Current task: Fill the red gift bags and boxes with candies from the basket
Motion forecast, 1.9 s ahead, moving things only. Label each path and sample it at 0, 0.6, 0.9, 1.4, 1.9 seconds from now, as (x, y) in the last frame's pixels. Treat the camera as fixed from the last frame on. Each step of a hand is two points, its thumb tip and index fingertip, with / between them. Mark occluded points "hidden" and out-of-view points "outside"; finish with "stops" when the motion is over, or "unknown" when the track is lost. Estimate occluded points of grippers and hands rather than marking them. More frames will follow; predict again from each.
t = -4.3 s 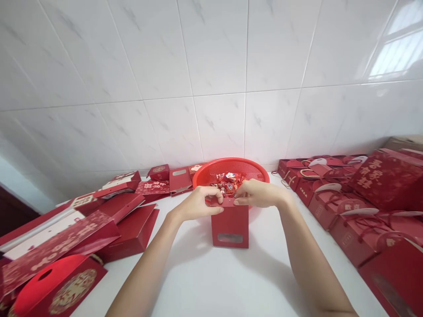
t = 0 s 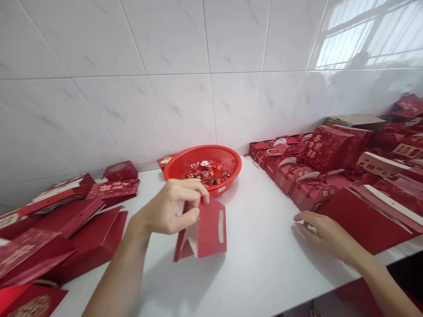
red gift box with oval window: (204, 229) (206, 233) (199, 239) (190, 225) (190, 230)
left hand: (195, 207)/(185, 219) (205, 211)/(219, 193) (205, 202)/(209, 195) (196, 195)/(191, 204) (198, 194)/(185, 207)
right hand: (296, 221)/(294, 225) (216, 206)/(209, 190) (206, 207)/(200, 197) (196, 202)/(214, 206) (213, 156)/(218, 165)

